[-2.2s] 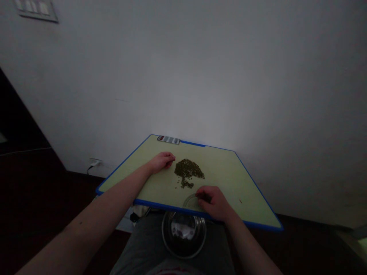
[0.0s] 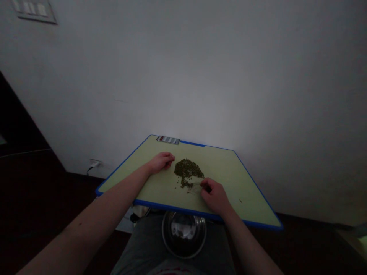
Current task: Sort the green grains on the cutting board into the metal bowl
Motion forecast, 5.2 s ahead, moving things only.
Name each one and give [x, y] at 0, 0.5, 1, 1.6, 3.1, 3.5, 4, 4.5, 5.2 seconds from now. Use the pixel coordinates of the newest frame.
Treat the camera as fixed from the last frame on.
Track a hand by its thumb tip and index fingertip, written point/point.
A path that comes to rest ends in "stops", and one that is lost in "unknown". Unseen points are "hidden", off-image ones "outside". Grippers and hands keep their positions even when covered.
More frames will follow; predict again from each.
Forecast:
clear plastic protractor: [196, 187] [196, 188] [197, 189] [197, 192] [196, 202] [197, 203] [197, 202] [196, 196] [194, 201]
right hand: [205, 191]/[201, 188] [205, 192]/[202, 190] [206, 193]/[202, 190] [206, 195]/[203, 192] [206, 202]/[202, 200] [206, 202]/[202, 200] [206, 202]/[202, 200] [206, 199]/[202, 197] [204, 201]/[199, 198]

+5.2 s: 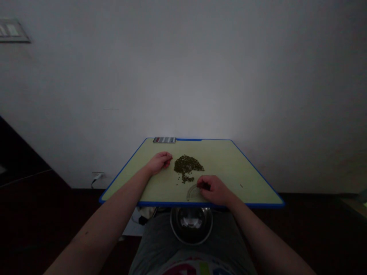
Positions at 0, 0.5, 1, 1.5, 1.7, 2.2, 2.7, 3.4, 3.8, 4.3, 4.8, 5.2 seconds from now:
clear plastic protractor: [194, 192] [195, 195] [192, 183] [183, 179] [183, 179] [184, 186] [192, 182] [180, 187] [186, 194] [191, 185] [190, 177] [188, 178]
right hand: [204, 191]/[199, 189] [205, 192]/[200, 191] [202, 186]/[197, 182] [191, 179]/[186, 176] [191, 181]/[185, 178] [193, 185]/[187, 182] [201, 184]/[196, 182] [189, 185]/[183, 183] [192, 189]/[186, 187] [199, 184]/[194, 182] [198, 178]/[194, 175] [196, 178]/[191, 175]

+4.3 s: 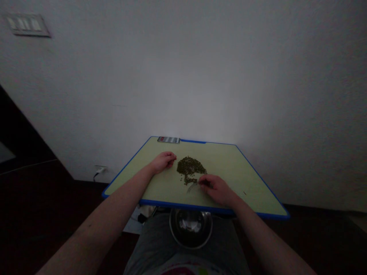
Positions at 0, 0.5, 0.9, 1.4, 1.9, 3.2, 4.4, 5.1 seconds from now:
clear plastic protractor: [194, 187] [194, 180] [192, 180] [191, 189] [195, 195] [193, 180] [191, 194] [194, 197]
right hand: [203, 187]/[198, 185] [202, 181]/[198, 177] [200, 181]/[195, 178] [200, 188]/[194, 185] [203, 193]/[198, 191] [200, 183]/[196, 179] [200, 192]/[194, 188] [201, 193]/[196, 191]

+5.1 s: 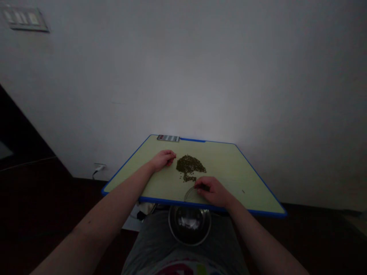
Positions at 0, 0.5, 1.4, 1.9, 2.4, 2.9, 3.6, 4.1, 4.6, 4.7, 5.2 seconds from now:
clear plastic protractor: [193, 195] [192, 196] [191, 191] [192, 184] [193, 179] [191, 178] [192, 191] [194, 195] stops
right hand: [200, 191]/[195, 189] [200, 191]/[195, 189] [200, 189]/[195, 187] [200, 186]/[196, 182] [201, 181]/[197, 177] [198, 182]/[193, 177] [201, 190]/[196, 187] [203, 195]/[200, 193] stops

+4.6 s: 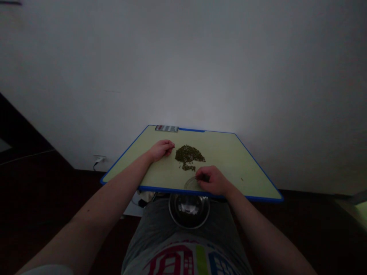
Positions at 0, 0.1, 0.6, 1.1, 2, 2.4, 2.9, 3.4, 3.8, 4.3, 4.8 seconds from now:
clear plastic protractor: [192, 184] [192, 184] [193, 185] [193, 184] [197, 165] [201, 164] [201, 166] [200, 167] [199, 169] [195, 171] [191, 176]
right hand: [201, 183]/[198, 182] [201, 183]/[198, 182] [202, 183]/[198, 182] [203, 183]/[198, 182] [205, 170]/[203, 168] [211, 166]/[209, 165] [209, 167]/[208, 169] [208, 168]/[208, 169] [208, 170]/[206, 171] [204, 172]/[201, 171] [201, 177]/[196, 173]

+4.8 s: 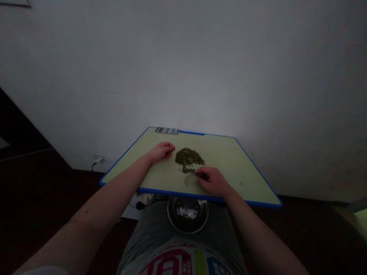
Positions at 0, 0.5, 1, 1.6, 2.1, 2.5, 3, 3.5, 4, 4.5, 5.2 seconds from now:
clear plastic protractor: [191, 179] [193, 186] [196, 186] [197, 169] [200, 169] [202, 170] [201, 168] [199, 171] [200, 173] [196, 182] [197, 187]
right hand: [201, 180]/[195, 177] [202, 184]/[197, 183] [205, 185]/[202, 185] [206, 175]/[204, 175] [208, 171]/[209, 172] [209, 170]/[210, 172] [209, 170]/[208, 171] [207, 173]/[207, 173] [208, 173]/[208, 174] [206, 181]/[205, 181] [207, 185]/[206, 185]

